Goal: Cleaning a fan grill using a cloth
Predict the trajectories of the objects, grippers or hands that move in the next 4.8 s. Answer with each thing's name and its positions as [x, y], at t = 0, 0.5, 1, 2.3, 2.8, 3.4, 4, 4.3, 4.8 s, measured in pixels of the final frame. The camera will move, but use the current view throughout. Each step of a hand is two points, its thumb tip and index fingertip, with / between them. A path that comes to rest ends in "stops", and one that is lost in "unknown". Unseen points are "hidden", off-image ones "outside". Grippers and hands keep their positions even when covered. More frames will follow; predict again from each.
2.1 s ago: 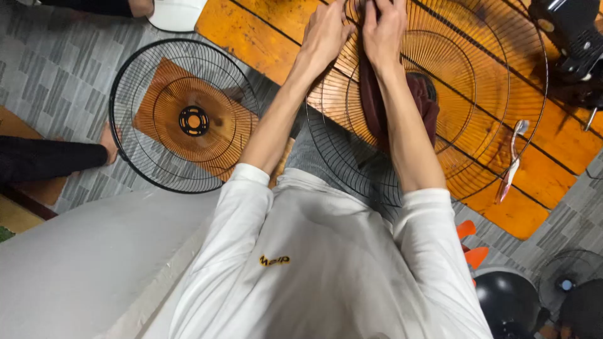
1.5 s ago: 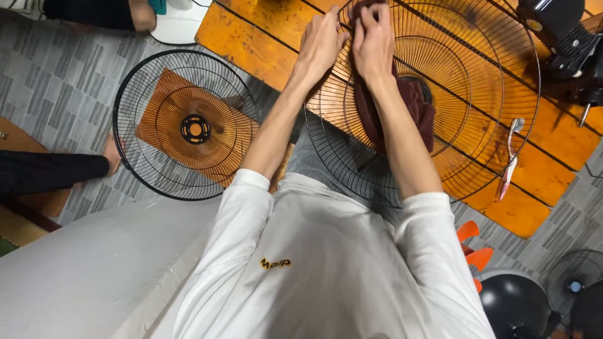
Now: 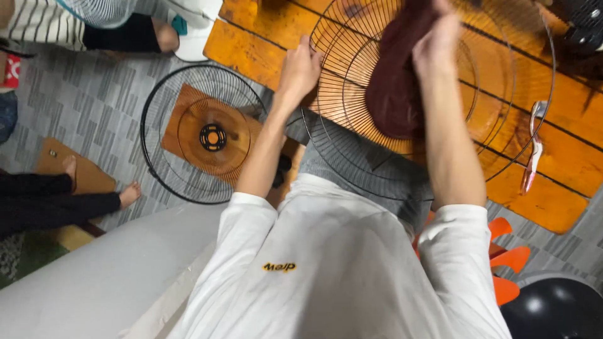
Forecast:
large black wire fan grill: [420, 87] [414, 86] [411, 86] [409, 82] [415, 88] stops
maroon cloth: [400, 75] [404, 97] [406, 99] [407, 95] [413, 97] [419, 100] [417, 100] [416, 100] [409, 100]
left hand: [318, 59]/[314, 49] [316, 37]/[320, 44] [316, 40]/[318, 44] [317, 43]/[317, 38] [320, 45]/[328, 56] [318, 40]/[323, 50] [320, 40]/[325, 39] [322, 41]/[324, 29] [320, 40]/[321, 24]
right hand: outside [329, 32]/[324, 20] [339, 52]/[333, 36] [337, 43]/[330, 32] unknown

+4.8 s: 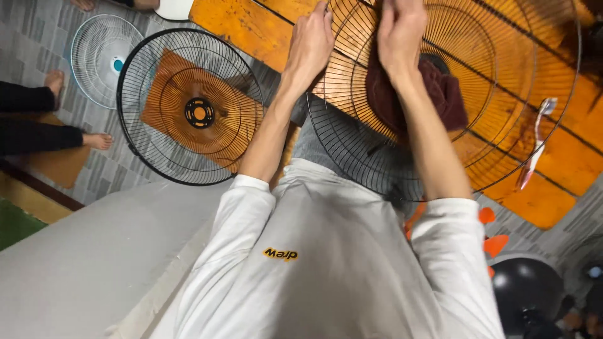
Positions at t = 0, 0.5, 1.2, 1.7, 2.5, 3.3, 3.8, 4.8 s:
maroon cloth: [422, 90] [422, 89] [421, 87] [421, 86] [423, 84] [420, 86] [403, 80] [426, 85]
left hand: [330, 14]/outside [329, 17]/[329, 9] [330, 15]/[330, 11] [329, 16]/[331, 10] [326, 18]/[327, 10] [323, 29]/[322, 26] [320, 25]/[322, 24] outside

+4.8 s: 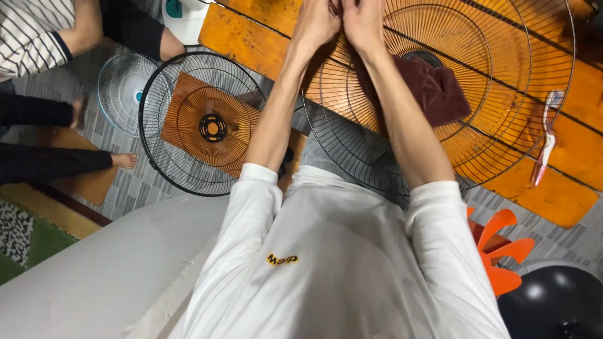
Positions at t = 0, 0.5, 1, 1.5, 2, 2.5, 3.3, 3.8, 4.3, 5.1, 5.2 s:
maroon cloth: [422, 87] [417, 87] [418, 88] [422, 85] [428, 84] [492, 52] [407, 66] [410, 62] stops
left hand: [331, 10]/[332, 9] [336, 26]/[333, 5] [336, 29]/[325, 5] [329, 38]/[316, 6] [327, 37]/[323, 22] [314, 63]/[319, 50] [307, 60]/[311, 39] [309, 60]/[303, 34] stops
right hand: outside/[349, 1] [348, 7]/outside [356, 22]/[344, 7] [335, 21]/[340, 2] [345, 14]/[336, 3] outside [308, 46]/[319, 41] [313, 41]/[324, 37] [316, 39]/[320, 33] [314, 31]/[320, 29] [311, 28]/[315, 26]

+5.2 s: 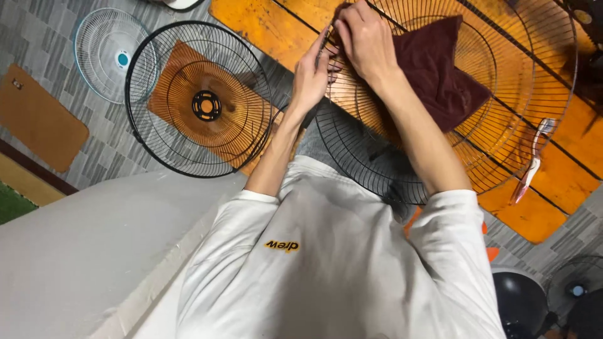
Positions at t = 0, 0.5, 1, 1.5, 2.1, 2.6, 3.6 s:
left hand: [327, 51]/[326, 24] [325, 50]/[330, 27] [324, 49]/[322, 27] [326, 49]/[323, 26] [326, 46]/[328, 24] [337, 34]/[328, 10] [328, 41]/[330, 33]
right hand: [339, 19]/[343, 18] [344, 20]/[348, 18] [355, 13]/[357, 15] [349, 10]/[351, 8] outside/[360, 4] outside outside/[362, 1]

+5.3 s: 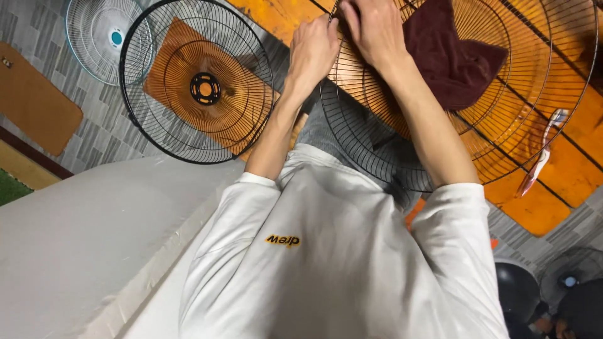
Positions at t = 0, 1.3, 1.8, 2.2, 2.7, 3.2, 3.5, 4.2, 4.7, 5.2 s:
left hand: [334, 20]/[336, 36] [336, 24]/[340, 37] [338, 28]/[338, 33] [336, 34]/[340, 44] [343, 22]/outside [345, 0]/outside [345, 7]/[350, 9] [334, 27]/[337, 29] stops
right hand: [346, 7]/[350, 7] outside outside outside outside outside outside/[363, 0] [349, 11]/[355, 11] [356, 2]/[359, 1] [360, 11]/[364, 11]

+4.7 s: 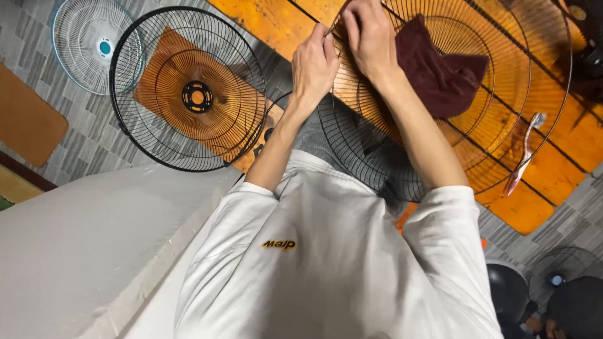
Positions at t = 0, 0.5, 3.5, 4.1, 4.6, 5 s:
left hand: [327, 37]/[329, 39] [326, 35]/[330, 37] [330, 29]/[329, 32] [333, 27]/[337, 7] [336, 23]/[345, 21] [334, 24]/[336, 17]
right hand: [347, 12]/[351, 12] [351, 21]/[355, 21] [356, 12]/[361, 12] [371, 11]/[371, 16] unknown

